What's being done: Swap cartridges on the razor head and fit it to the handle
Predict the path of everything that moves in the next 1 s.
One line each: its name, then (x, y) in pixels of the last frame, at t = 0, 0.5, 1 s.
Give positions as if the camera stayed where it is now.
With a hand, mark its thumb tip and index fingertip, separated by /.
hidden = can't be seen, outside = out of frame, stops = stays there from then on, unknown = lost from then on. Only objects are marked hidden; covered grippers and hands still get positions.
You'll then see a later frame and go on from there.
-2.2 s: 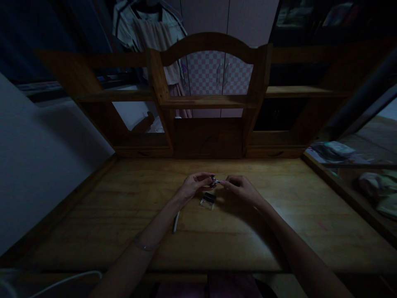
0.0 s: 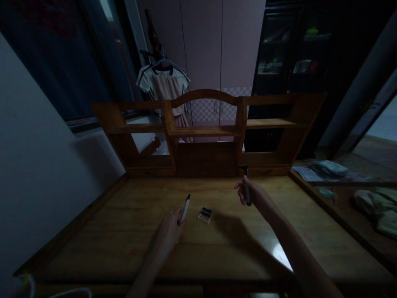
black and silver razor handle: (247, 188) (283, 207) (322, 227)
black razor cartridge: (243, 167) (276, 186) (308, 206)
clear tray with spare cartridges: (205, 215) (205, 215) (264, 224)
white toothbrush: (184, 214) (201, 221) (263, 212)
left hand: (184, 218)/(185, 211) (199, 224)/(204, 205) (260, 227)/(266, 218)

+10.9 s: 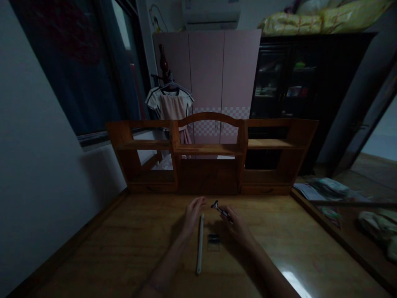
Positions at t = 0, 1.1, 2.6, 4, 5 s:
black and silver razor handle: (223, 213) (226, 216) hidden (224, 213) (243, 208)
black razor cartridge: (215, 204) (218, 211) (220, 209) (217, 209) (214, 237)
left hand: (203, 201)/(205, 201) (217, 209)/(219, 209) (215, 209)/(218, 209) (215, 209)/(217, 208) (215, 234)/(214, 234)
right hand: (224, 216)/(219, 210) (224, 214)/(224, 220) unknown

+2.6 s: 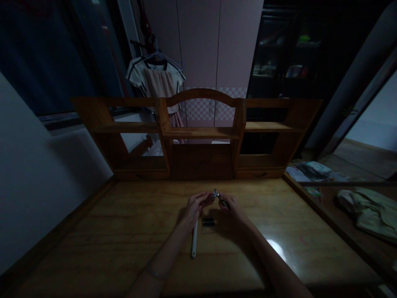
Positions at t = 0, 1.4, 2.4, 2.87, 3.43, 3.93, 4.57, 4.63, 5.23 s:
black and silver razor handle: hidden (219, 197) (238, 191) (240, 191) (239, 191) (235, 192) (230, 192) (229, 191) (225, 190)
black razor cartridge: (215, 194) (212, 194) (208, 220) (208, 225) (207, 229) stops
white toothbrush: (195, 233) (195, 233) (195, 233) (195, 233) (195, 233) (197, 229) (203, 186) stops
left hand: (209, 194)/(212, 193) (210, 194)/(212, 193) (210, 218)/(209, 218) (207, 225)/(207, 225) (206, 224)/(207, 218) (196, 226)/(191, 227) (197, 189)/(199, 188) (198, 191)/(201, 191) (199, 194)/(203, 187)

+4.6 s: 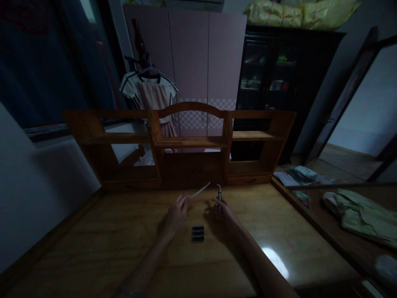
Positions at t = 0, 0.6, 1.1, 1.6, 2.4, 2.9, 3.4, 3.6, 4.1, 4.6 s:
left hand: (189, 199)/(192, 199) (190, 202)/(194, 195) (191, 203)/(195, 193) (193, 204)/(197, 194) (194, 205)/(197, 195) (195, 207)/(198, 196) (195, 207)/(199, 197) (195, 206)/(198, 197) (197, 208)/(198, 198) (193, 207)/(196, 196)
right hand: (214, 199)/(215, 202) (213, 201)/(216, 209) (216, 199)/(218, 207) (216, 198)/(219, 207) (217, 199)/(220, 207) (215, 201)/(220, 208) (215, 201)/(217, 209) (217, 199)/(218, 209) (221, 197)/(217, 203) (217, 199)/(216, 205)

